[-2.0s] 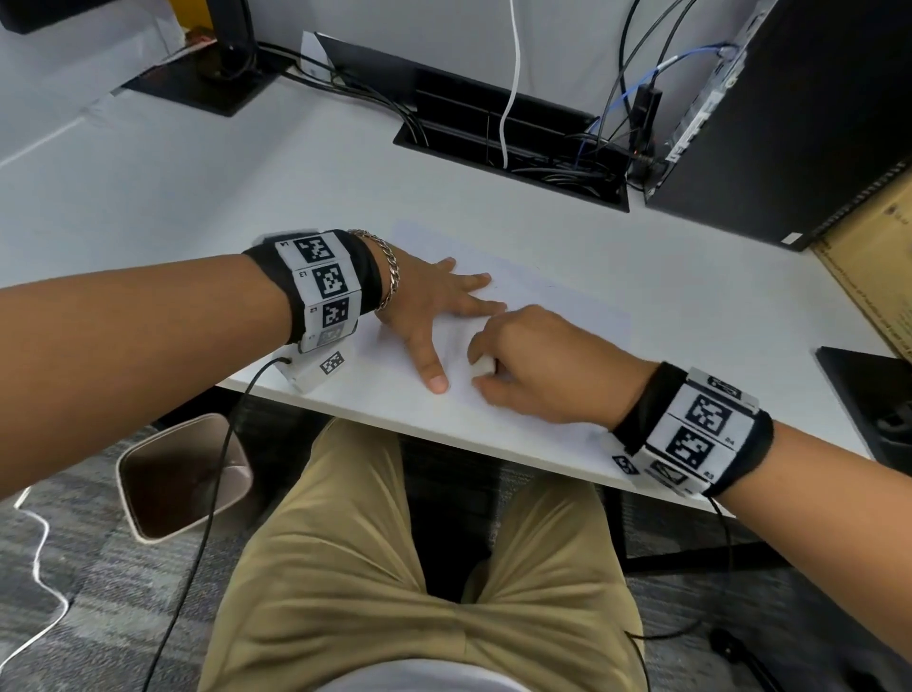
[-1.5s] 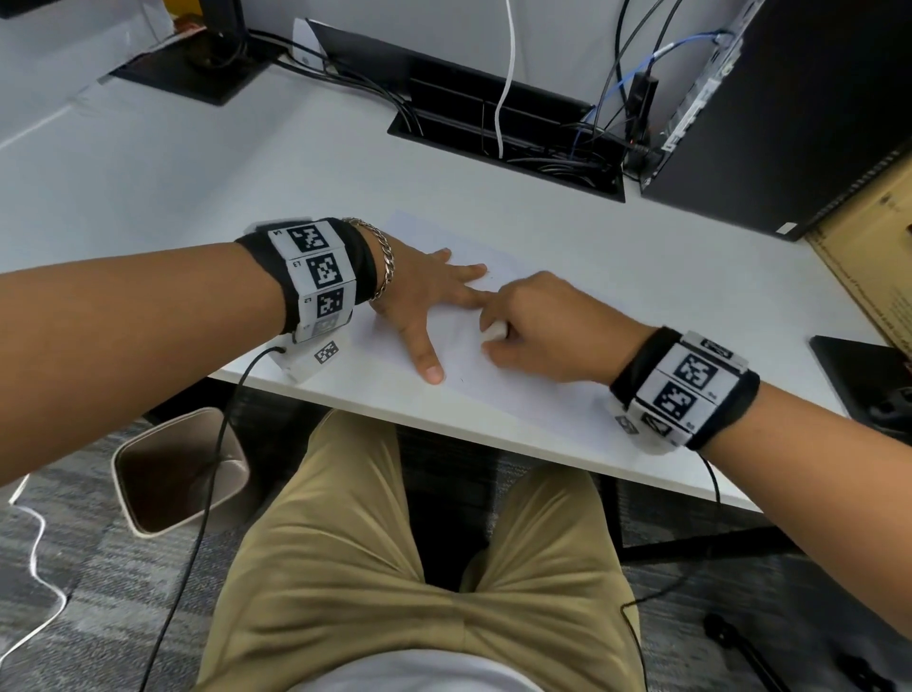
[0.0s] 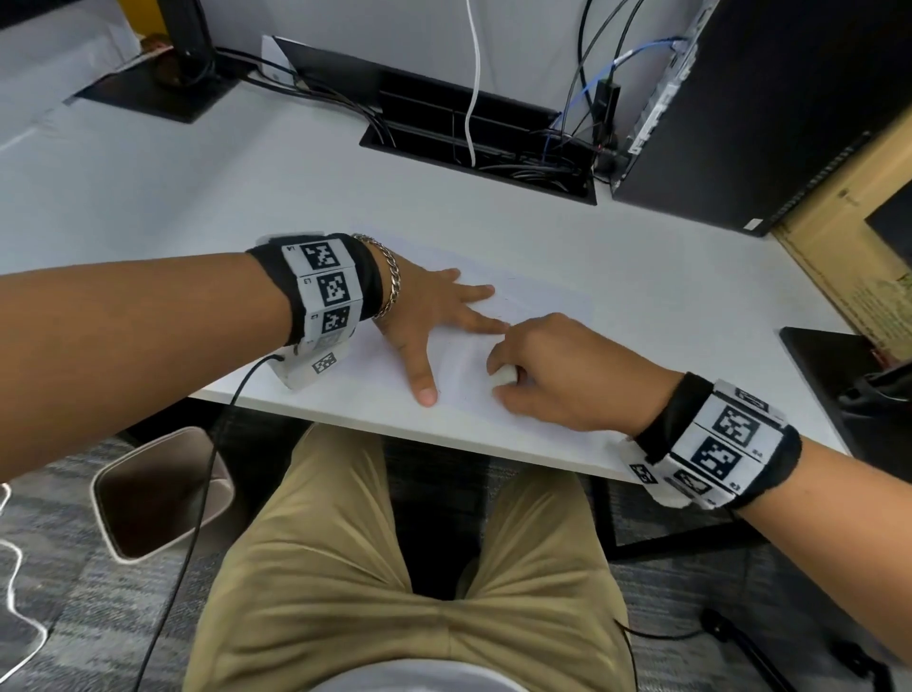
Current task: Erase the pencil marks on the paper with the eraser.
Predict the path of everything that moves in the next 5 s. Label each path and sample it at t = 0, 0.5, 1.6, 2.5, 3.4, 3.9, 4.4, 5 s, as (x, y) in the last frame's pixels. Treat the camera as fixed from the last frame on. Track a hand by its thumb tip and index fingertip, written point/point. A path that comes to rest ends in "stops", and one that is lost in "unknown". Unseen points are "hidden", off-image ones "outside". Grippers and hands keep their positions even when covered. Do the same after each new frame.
white sheet of paper: (456, 342) (456, 342) (456, 342) (470, 356) (487, 366) stops
small white eraser: (503, 377) (507, 364) (513, 357) (556, 377) (486, 352) (475, 351) (472, 341) (484, 376)
left hand: (430, 405)/(504, 320) (428, 403)/(504, 320) (430, 404)/(505, 320) (435, 399)/(444, 282) (456, 427)/(471, 319) (449, 430)/(456, 307) (448, 430)/(455, 307) (447, 430)/(450, 303)
right hand: (499, 389)/(493, 376) (501, 376)/(493, 366) (505, 371)/(500, 358) (548, 390)/(540, 375) (481, 366)/(468, 349) (473, 365)/(459, 349) (468, 357)/(453, 339) (476, 388)/(465, 371)

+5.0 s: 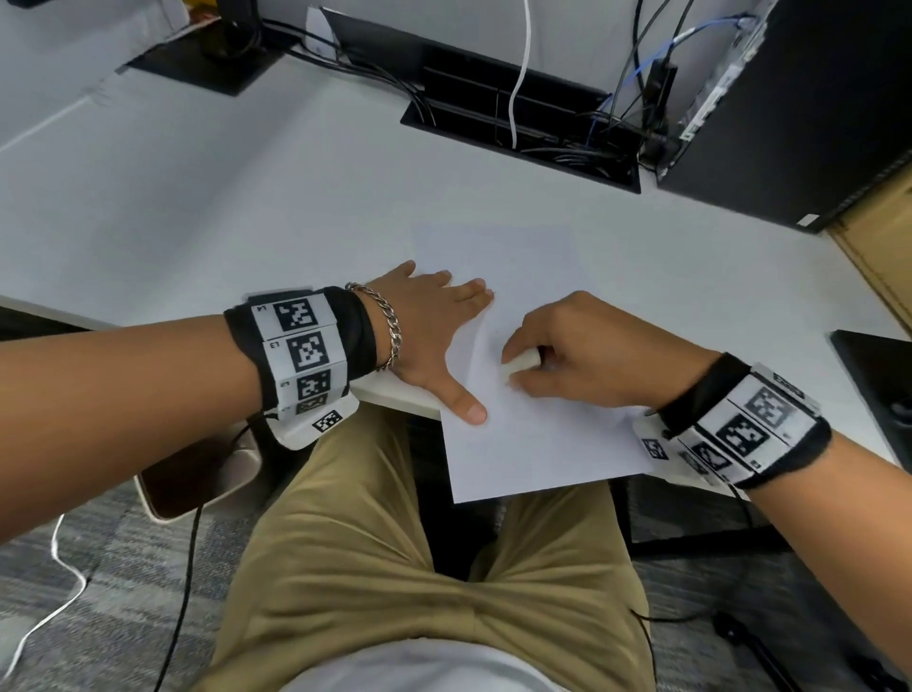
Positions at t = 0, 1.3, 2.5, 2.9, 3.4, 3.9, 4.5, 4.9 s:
white sheet of paper: (523, 348) (523, 348) (522, 324) (534, 312) stops
small white eraser: (522, 362) (503, 324) (587, 377) (570, 393) (510, 351) (510, 338) (485, 351) (501, 336)
left hand: (483, 414)/(488, 287) (485, 413)/(487, 290) (484, 377)/(500, 269) (472, 403)/(479, 294) (481, 406)/(491, 307) (481, 407)/(491, 304) (483, 408)/(491, 306) (482, 406)/(484, 295)
right hand: (514, 374)/(503, 356) (494, 329)/(493, 324) (572, 384)/(570, 373) (560, 398)/(554, 389) (496, 354)/(494, 332) (495, 337)/(497, 321) (475, 356)/(475, 334) (486, 340)/(491, 322)

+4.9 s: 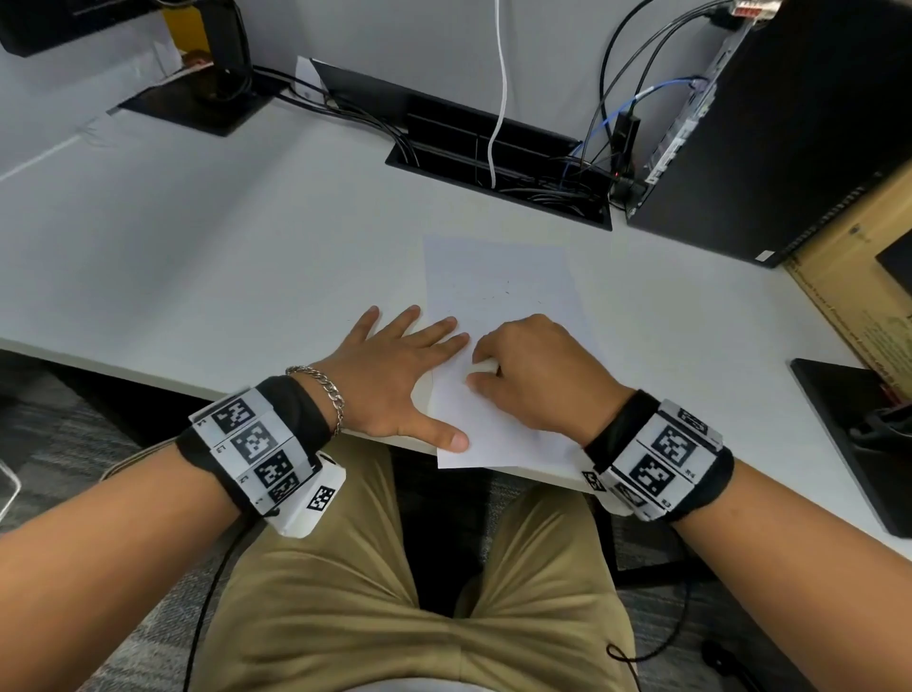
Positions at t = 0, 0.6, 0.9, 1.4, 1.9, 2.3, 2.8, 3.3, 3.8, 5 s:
white sheet of paper: (513, 344) (513, 344) (511, 344) (469, 349) (460, 352) stops
small white eraser: (483, 368) (505, 373) (528, 389) (546, 372) (524, 387) (532, 377) (519, 399) (565, 375) (524, 381) (531, 392)
left hand: (465, 438)/(466, 329) (464, 438)/(465, 330) (467, 435)/(474, 342) (478, 419)/(479, 345) (475, 420)/(523, 345) (476, 422)/(526, 345) (474, 422)/(523, 343) (461, 415)/(519, 342) (465, 421)/(529, 348) (463, 422)/(520, 330)
right hand: (469, 373)/(473, 355) (490, 383)/(492, 371) (519, 396)/(510, 375) (539, 377)/(528, 356) (518, 393)/(509, 373) (524, 382)/(516, 365) (513, 409)/(509, 394) (549, 381)/(542, 368) (515, 389)/(510, 372) (522, 401)/(513, 389)

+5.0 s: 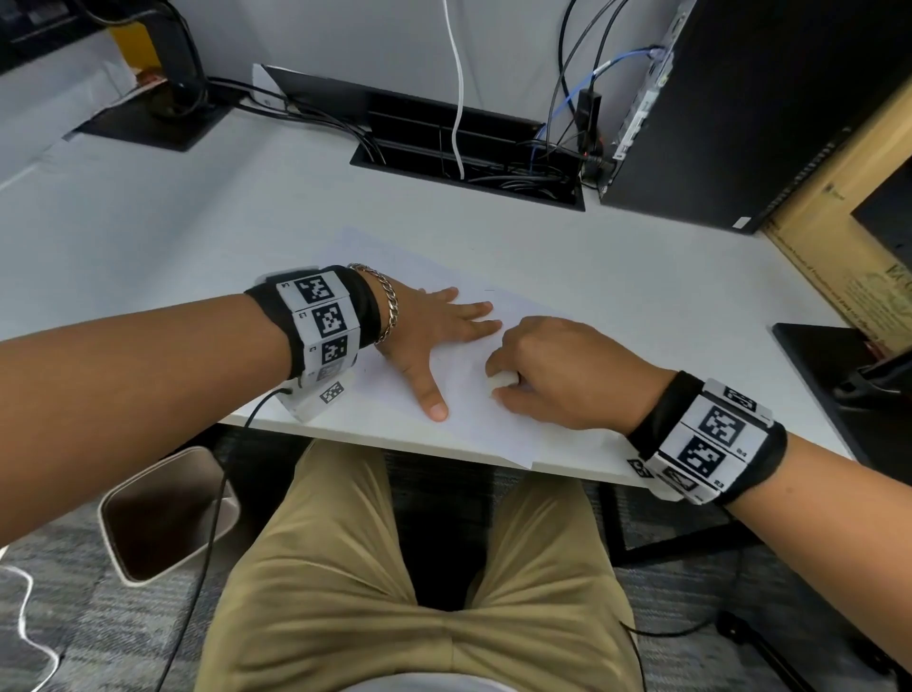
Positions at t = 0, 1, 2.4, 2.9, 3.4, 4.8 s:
white sheet of paper: (428, 345) (428, 345) (428, 345) (428, 345) (428, 345) (511, 344)
small white eraser: (504, 381) (510, 385) (515, 383) (511, 382) (519, 377) (524, 414)
left hand: (439, 416)/(493, 320) (436, 417)/(500, 334) (456, 424)/(505, 344) (458, 424)/(507, 343) (457, 424)/(509, 341) (444, 375)/(469, 295)
right hand: (495, 390)/(487, 380) (504, 397)/(488, 385) (506, 396)/(488, 377) (505, 393)/(488, 379) (511, 388)/(498, 374) (513, 424)/(503, 408)

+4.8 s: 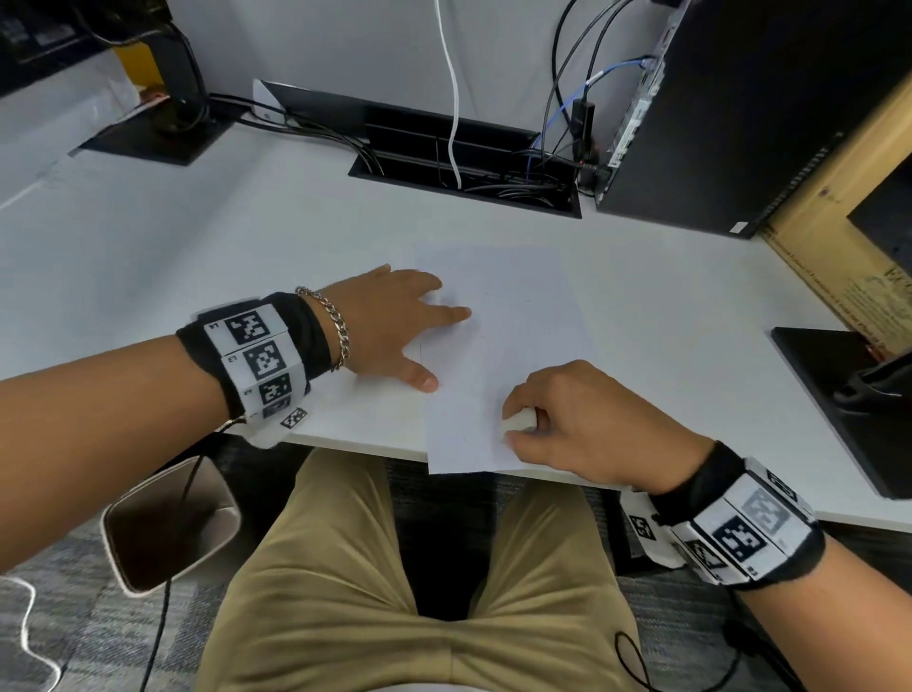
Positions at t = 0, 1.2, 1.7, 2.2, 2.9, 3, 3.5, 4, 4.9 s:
small white eraser: (520, 421) (454, 400) (448, 389) (461, 386) (461, 399) (463, 398) (468, 405) (488, 392) (535, 434)
left hand: (440, 383)/(465, 303) (443, 453)/(450, 342) (443, 455)/(456, 349) (444, 453)/(448, 341) (443, 453)/(446, 342) (443, 453)/(446, 342) (442, 452)/(447, 342) (443, 452)/(447, 342) (436, 448)/(440, 347)
right hand: (508, 431)/(499, 415) (448, 413)/(433, 404) (444, 400)/(430, 398) (451, 398)/(438, 390) (456, 406)/(446, 401) (455, 408)/(445, 401) (462, 413)/(448, 404) (479, 400)/(469, 387) (524, 440)/(519, 424)

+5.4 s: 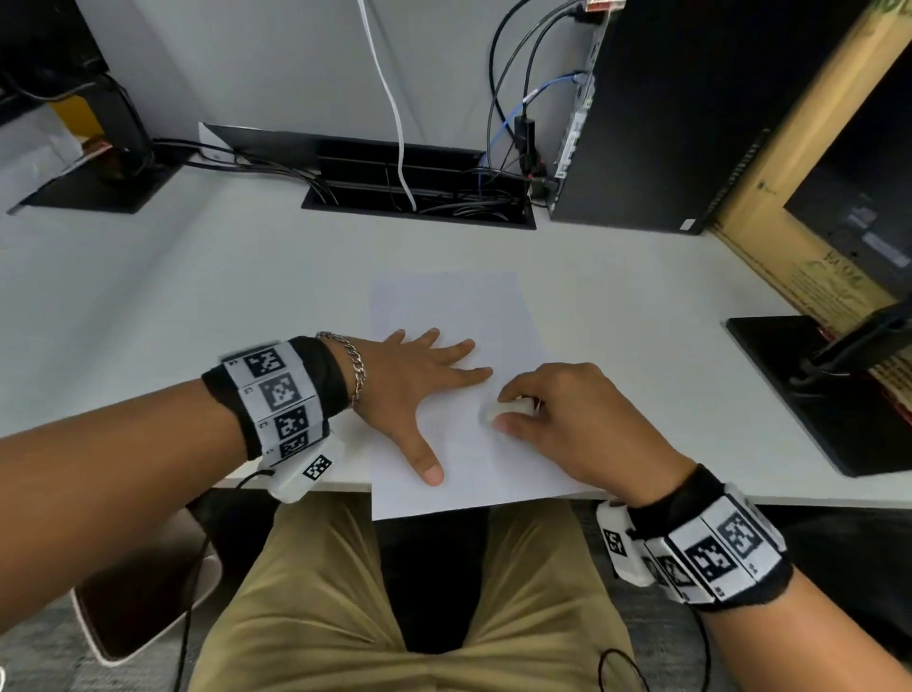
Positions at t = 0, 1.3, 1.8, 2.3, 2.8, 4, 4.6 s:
white sheet of paper: (466, 382) (458, 381) (458, 381) (458, 381) (458, 381) (441, 378) (421, 381)
small white eraser: (513, 408) (493, 403) (489, 427) (492, 417) (476, 445) (523, 421) (531, 417)
right hand: (496, 416)/(498, 398) (482, 405)/(478, 386) (479, 433)/(471, 414) (479, 421)/(474, 402) (466, 447)/(460, 430) (508, 426)/(504, 408) (515, 417)/(513, 400)

